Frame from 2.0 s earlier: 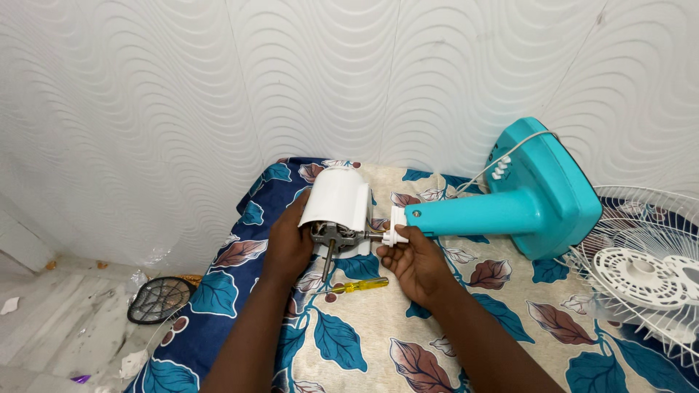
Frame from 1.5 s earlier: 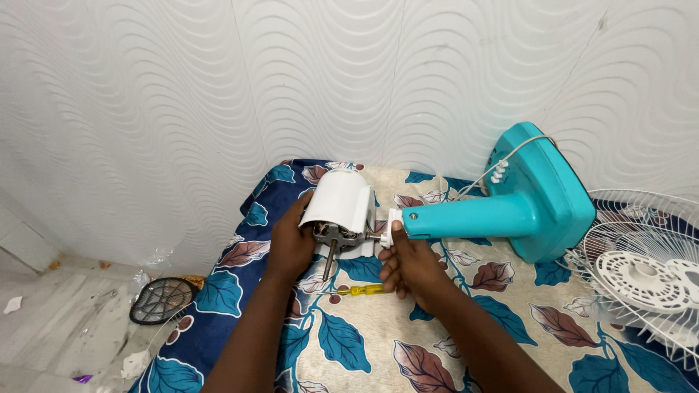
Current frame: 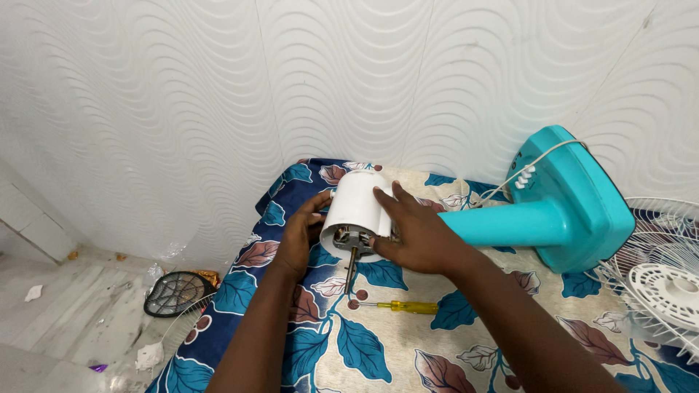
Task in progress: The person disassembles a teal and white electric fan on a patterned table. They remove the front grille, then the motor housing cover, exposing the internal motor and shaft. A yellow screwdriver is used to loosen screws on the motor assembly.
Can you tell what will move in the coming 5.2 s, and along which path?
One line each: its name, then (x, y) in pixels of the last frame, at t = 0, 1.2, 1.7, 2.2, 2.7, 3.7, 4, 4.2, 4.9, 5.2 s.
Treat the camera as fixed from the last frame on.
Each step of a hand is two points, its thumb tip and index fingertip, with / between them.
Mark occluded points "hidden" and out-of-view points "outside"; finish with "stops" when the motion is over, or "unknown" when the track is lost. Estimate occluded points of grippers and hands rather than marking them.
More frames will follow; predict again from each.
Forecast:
grey metal fan motor: (353, 239) (370, 244) (369, 242) (371, 242) (373, 242) (369, 240) (372, 239) (372, 239) (366, 241) (367, 241)
teal fan stand: (552, 221) (570, 221) stops
left hand: (314, 213)/(331, 192) (335, 219)/(340, 197) (340, 215)/(337, 195) (348, 220)/(334, 193) (360, 239)/(335, 195) (340, 240)/(329, 201) (343, 241)/(332, 203) (345, 241)/(333, 203) (336, 233)/(328, 204) (335, 234)/(328, 205)
right hand: (372, 246)/(378, 188) (368, 238)/(391, 180) (374, 257)/(395, 203) (403, 258)/(416, 228) (405, 255)/(415, 233) (414, 252)/(407, 256) (409, 247)/(410, 243) stops

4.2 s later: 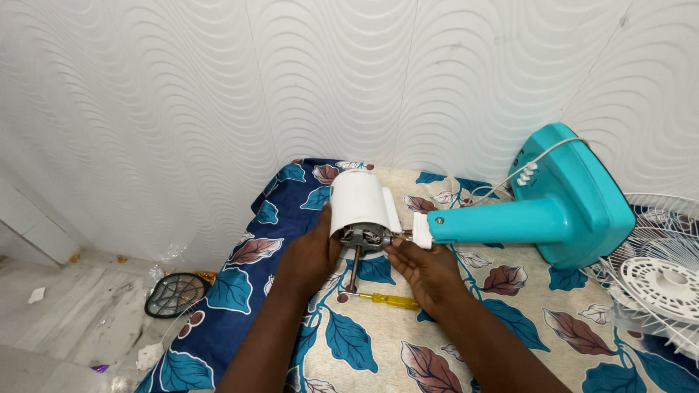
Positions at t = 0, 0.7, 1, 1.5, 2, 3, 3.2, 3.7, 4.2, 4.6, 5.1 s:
white plastic motor cover: (362, 201) (359, 202) (359, 201) (351, 194) (347, 193) (296, 185) (302, 185) (300, 184) (302, 179) (297, 174) (376, 172)
grey metal fan motor: (364, 236) (358, 238) (358, 238) (355, 243) (355, 245) (356, 243) (357, 243) (353, 231) (350, 230) (350, 235) (363, 243)
teal fan stand: (550, 216) (549, 216) (548, 214) (543, 211) (542, 212) (542, 213) (543, 213) (539, 212) (534, 214) (535, 218) (540, 219)
left hand: (337, 238)/(325, 202) (328, 231)/(321, 203) (328, 232)/(320, 204) (324, 230)/(313, 202) (318, 227)/(306, 200) (282, 214)/(266, 203) (285, 211)/(268, 200) (282, 211)/(266, 199) (285, 211)/(267, 197) (280, 203)/(262, 189) (342, 192)/(336, 170)
right hand: (400, 242)/(400, 237) (400, 246)/(402, 239) (400, 247)/(401, 239) (396, 248)/(402, 239) (399, 248)/(401, 238) (400, 245)/(404, 235) (412, 233)/(408, 235) (405, 230)/(395, 231) (398, 231)/(385, 242) (407, 242)/(399, 266) (427, 239)/(435, 212)

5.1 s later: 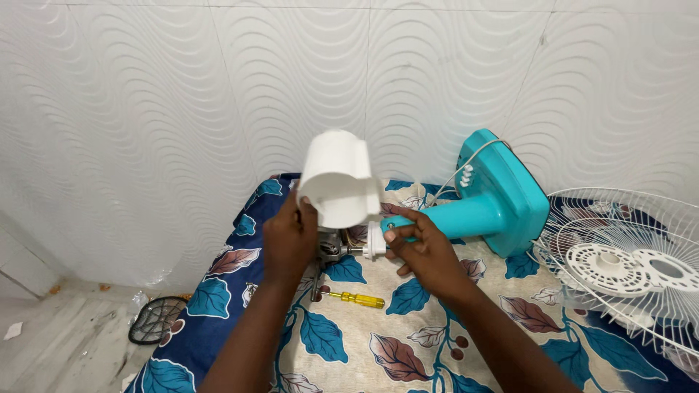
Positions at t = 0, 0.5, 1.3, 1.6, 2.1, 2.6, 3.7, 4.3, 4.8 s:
white plastic motor cover: (339, 178) (463, 186) (524, 177) (597, 182) (582, 194) (603, 216) (647, 250) (639, 250) (650, 267)
left hand: (308, 198)/(301, 178) (324, 215)/(319, 198) (353, 243)/(349, 226) (362, 239)/(357, 229) (534, 229)/(524, 187) (592, 234)/(583, 201) (614, 275)/(619, 234) (565, 256)/(583, 238) (455, 234)/(465, 222)
right hand: (388, 236)/(397, 212) (493, 208)/(492, 190) (553, 204)/(550, 192) (616, 216)/(628, 202) (616, 224)/(620, 210) (646, 248)/(655, 227) (681, 283)/outside (648, 256)/outside (516, 243)/(528, 217)

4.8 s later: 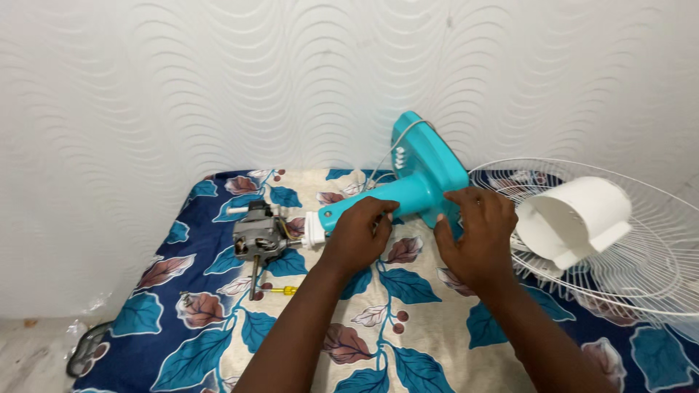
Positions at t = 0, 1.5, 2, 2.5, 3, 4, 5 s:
grey metal fan motor: (260, 235) (267, 230) (267, 231) (267, 230) (265, 230) (257, 230) (249, 223)
yellow screwdriver: (285, 290) (311, 260) (332, 240) (333, 236) (364, 229) (414, 224) (411, 220)
left hand: (388, 218)/(396, 205) (281, 237)/(257, 220) (287, 243)/(258, 219) (287, 242)/(258, 218) (286, 241)/(255, 218) (273, 235)/(251, 222) (277, 236)/(233, 212)
right hand: (441, 220)/(448, 195) (317, 267)/(321, 264) (316, 253)/(339, 246) (314, 250)/(339, 243) (351, 236)/(363, 244) (391, 208)/(392, 204) (391, 211)/(393, 226)

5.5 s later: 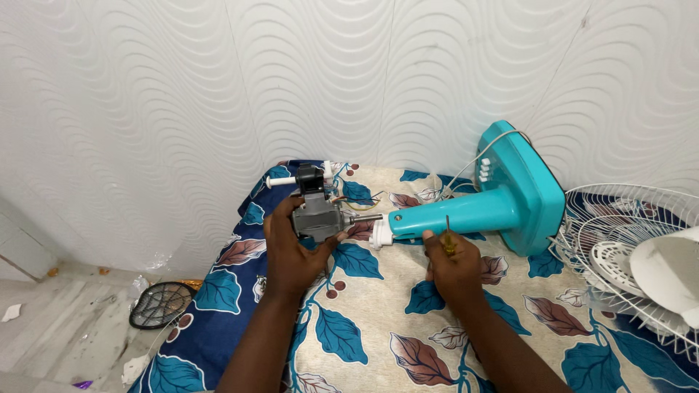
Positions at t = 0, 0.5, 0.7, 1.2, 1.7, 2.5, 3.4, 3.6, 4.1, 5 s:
grey metal fan motor: (318, 214) (326, 214) (349, 219) (356, 223) (346, 236) (328, 234) (329, 234) stops
yellow screwdriver: (449, 241) (423, 253) (420, 251) (414, 228) (410, 241) (389, 254) (391, 251) stops
left hand: (345, 239)/(304, 198) (326, 237)/(319, 207) (332, 242)/(345, 220) (345, 251)/(365, 235) (322, 241)/(325, 208) (295, 237)/(303, 206) (300, 236)/(311, 205) (306, 239)/(305, 200) (286, 248)/(289, 217) (287, 239)/(283, 240)
right hand: (426, 236)/(430, 258) (401, 247)/(406, 261) (393, 251)/(396, 247) (388, 228)/(385, 217) (372, 254)/(387, 226) (356, 271)/(372, 239) (357, 269)/(371, 240) (362, 268)/(372, 235) (364, 271)/(373, 236) (370, 262)/(378, 246)

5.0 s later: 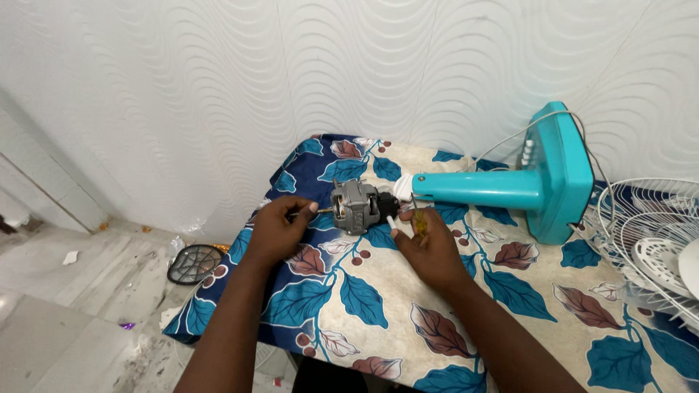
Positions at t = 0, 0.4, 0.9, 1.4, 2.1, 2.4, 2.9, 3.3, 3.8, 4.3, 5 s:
yellow screwdriver: (419, 222) (403, 213) (414, 236) (414, 235) (407, 226) (409, 227) (410, 226) (412, 223) (414, 226) (415, 223) (408, 219)
left hand: (314, 205)/(310, 206) (347, 225)/(326, 189) (354, 235)/(327, 183) (353, 234)/(334, 185) stops
right hand: (393, 233)/(403, 218) (409, 224)/(403, 223) (409, 229)/(398, 233) (411, 225)/(399, 235) (403, 231)/(407, 219) (400, 231)/(405, 215) (402, 224)/(408, 221) (405, 218)/(411, 222) (405, 221)/(412, 212) (408, 218)/(413, 203) (402, 220)/(407, 202)

